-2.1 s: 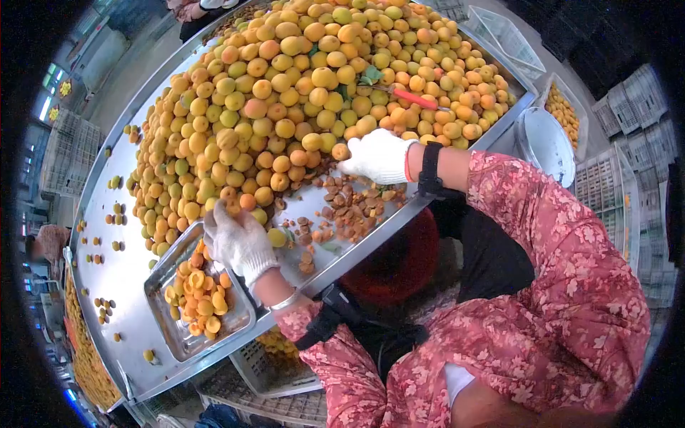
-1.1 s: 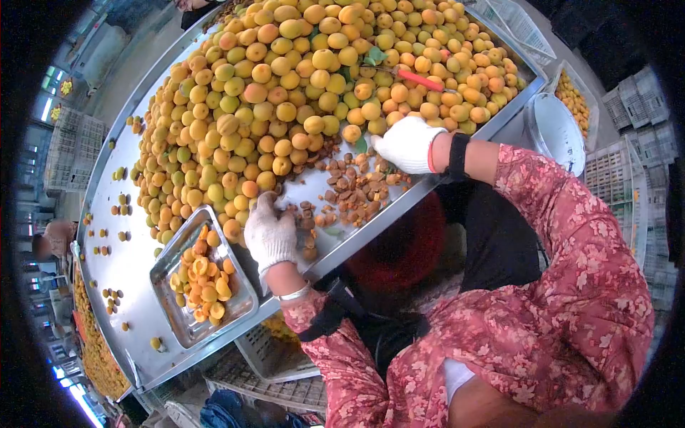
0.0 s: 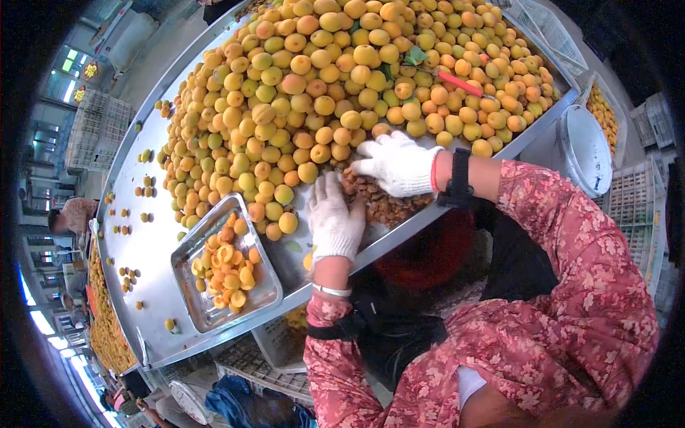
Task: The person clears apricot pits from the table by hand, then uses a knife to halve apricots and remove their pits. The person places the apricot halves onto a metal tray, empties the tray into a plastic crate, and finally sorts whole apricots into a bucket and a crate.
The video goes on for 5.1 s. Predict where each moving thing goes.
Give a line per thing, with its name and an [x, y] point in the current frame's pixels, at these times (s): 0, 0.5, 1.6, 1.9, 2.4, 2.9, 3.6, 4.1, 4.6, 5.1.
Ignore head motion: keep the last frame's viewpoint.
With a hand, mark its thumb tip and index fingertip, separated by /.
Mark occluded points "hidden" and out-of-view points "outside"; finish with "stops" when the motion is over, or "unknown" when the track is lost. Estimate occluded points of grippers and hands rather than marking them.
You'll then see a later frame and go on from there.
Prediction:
pile of brown apricot pits: [380, 200] [390, 203] [386, 204] [380, 206] [387, 203] [423, 242] hidden hidden hidden hidden
left hand: [359, 201]/[332, 172] [361, 189]/[341, 159] [309, 261]/[306, 213] [344, 245]/[329, 204] [383, 221]/[374, 188] [405, 263]/[421, 226] [392, 199]/[379, 194] [423, 238]/[418, 217] [311, 260]/[300, 238] [298, 261]/[294, 246]
right hand: [382, 179]/[360, 166] [378, 179]/[359, 170] [443, 186]/[418, 160] [429, 189]/[400, 167] [412, 210]/[388, 196] [451, 232]/[429, 239] [401, 205]/[390, 202] [441, 231]/[428, 229] [466, 122]/[459, 109] [467, 93]/[466, 84]

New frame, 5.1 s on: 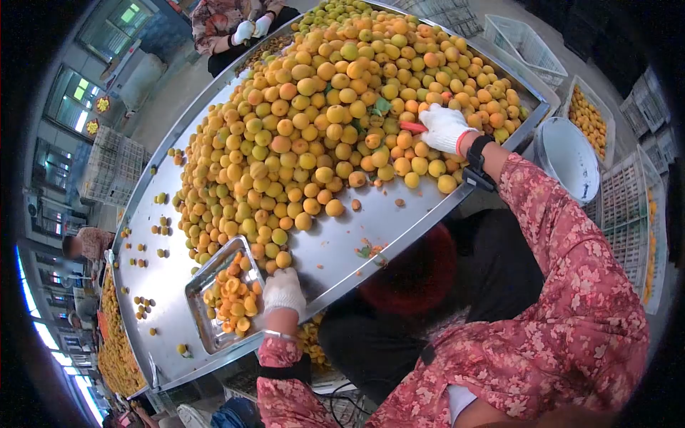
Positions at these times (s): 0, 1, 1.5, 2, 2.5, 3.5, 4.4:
red-handled curved knife: [412, 126] [359, 189] [344, 187] [359, 170] [360, 179] [346, 187] [351, 197]
yellow apricot: hidden hidden hidden [328, 184] [336, 188] [328, 193] [327, 201]
left hand: [292, 291]/[289, 278] [317, 247]/[312, 243] [319, 236]/[314, 224] [323, 186]/[325, 169] [339, 195]/[340, 187] [312, 197]/[328, 186] [324, 198]/[329, 192]
right hand: [429, 132]/[428, 124] [353, 199]/[351, 198] [338, 192]/[337, 199] [357, 180]/[355, 187] [349, 193]/[351, 179] [344, 198]/[347, 196] [344, 208]/[347, 209]

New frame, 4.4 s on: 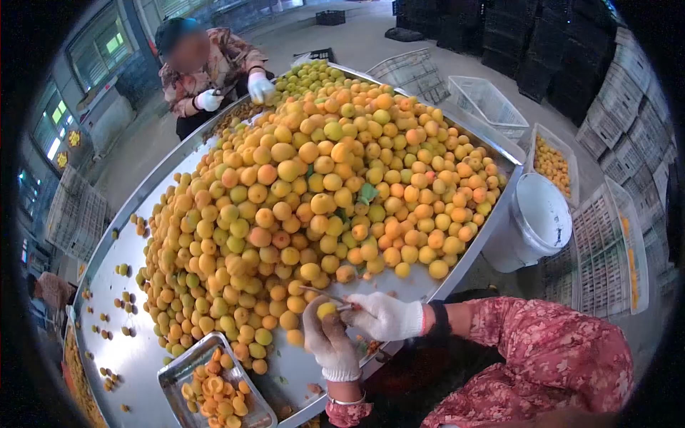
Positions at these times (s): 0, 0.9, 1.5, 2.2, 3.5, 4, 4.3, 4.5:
yellow apricot: [326, 311] [312, 308] [310, 309] [311, 307] [307, 309] [314, 308] stops
left hand: [323, 310]/[324, 299] [323, 306]/[313, 291] [300, 312]/[308, 292] [290, 315]/[312, 287] [288, 316]/[302, 293] [288, 316]/[319, 290] [298, 314]/[327, 292] [309, 309]/[320, 292]

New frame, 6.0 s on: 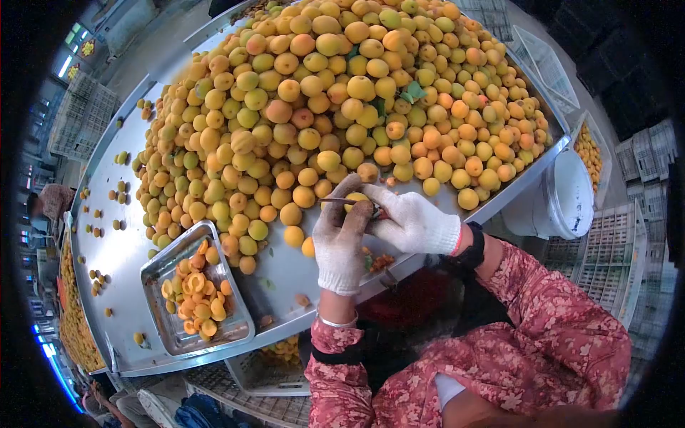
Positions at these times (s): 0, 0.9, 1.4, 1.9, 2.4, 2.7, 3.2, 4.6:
red-handled curved knife: [377, 210] [380, 210] [383, 214] [391, 215] [385, 217] [375, 219] [374, 221] [385, 182]
yellow apricot: [356, 202] [350, 201] [350, 203] [348, 204] [348, 206] [346, 208] [348, 210] [363, 216]
left hand: [364, 204]/[356, 181] [364, 205]/[341, 182] [367, 208]/[342, 187] [363, 211]/[338, 185] [364, 212]/[340, 187] [354, 207]/[341, 190] [350, 213]/[342, 192] [366, 216]/[371, 210]
right hand: [375, 224]/[364, 186] [373, 221]/[363, 179] [375, 224]/[368, 181] [383, 232]/[368, 198] [385, 224]/[377, 205] [375, 231]/[371, 211] [365, 239]/[362, 230] [370, 203]/[368, 200]

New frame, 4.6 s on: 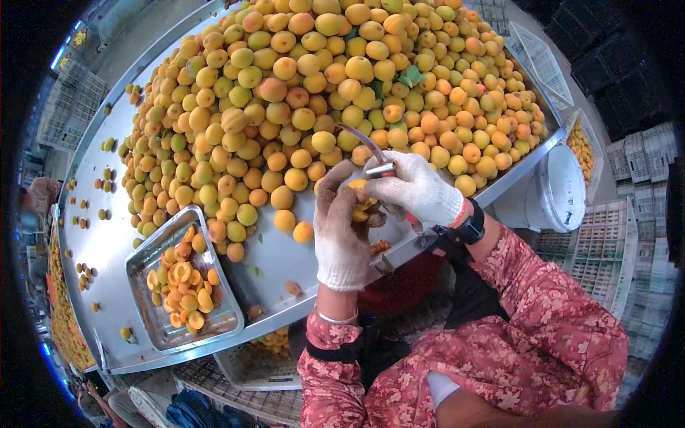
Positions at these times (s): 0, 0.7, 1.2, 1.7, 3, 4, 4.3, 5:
red-handled curved knife: [384, 164] [453, 129] [433, 121] [415, 135] [385, 169] [388, 148] [395, 160] [380, 188]
yellow apricot: [361, 199] [369, 203] [377, 208] [392, 219] hidden hidden hidden hidden
orange-yellow apricot: [303, 232] [303, 232] [303, 232] [303, 232] [303, 232] [336, 186] [340, 187] [340, 191]
left hand: [364, 199]/[368, 193] [383, 203]/[362, 183] [385, 203]/[371, 187] [400, 210]/[389, 184] [232, 233]/[212, 224] [341, 190]/[330, 162] [357, 188]/[351, 165] [351, 198]/[337, 174]
right hand: [369, 185]/[366, 182] [409, 126]/[406, 111] [405, 113]/[400, 107] [410, 108]/[405, 124] [378, 187]/[376, 174] [389, 166]/[372, 167] [392, 179]/[381, 170] [368, 205]/[364, 183]

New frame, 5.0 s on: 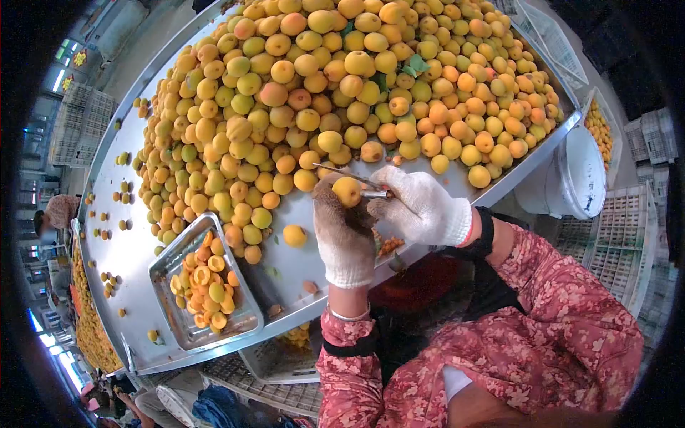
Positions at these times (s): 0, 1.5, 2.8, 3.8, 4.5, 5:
red-handled curved knife: [383, 189] [366, 195] stops
orange-yellow apricot: [347, 192] [347, 197] [332, 189] [333, 188] [335, 187] [329, 184]
left hand: [358, 199]/[342, 176] [331, 199]/[345, 175] [326, 195]/[331, 168] [312, 194]/[327, 166] [319, 191]/[343, 169] [319, 193]/[337, 166]
right hand: [372, 208]/[368, 185] [366, 193]/[369, 214] [362, 216]/[370, 198] [354, 219]/[358, 194] [358, 216]/[362, 193] [356, 213]/[368, 197]

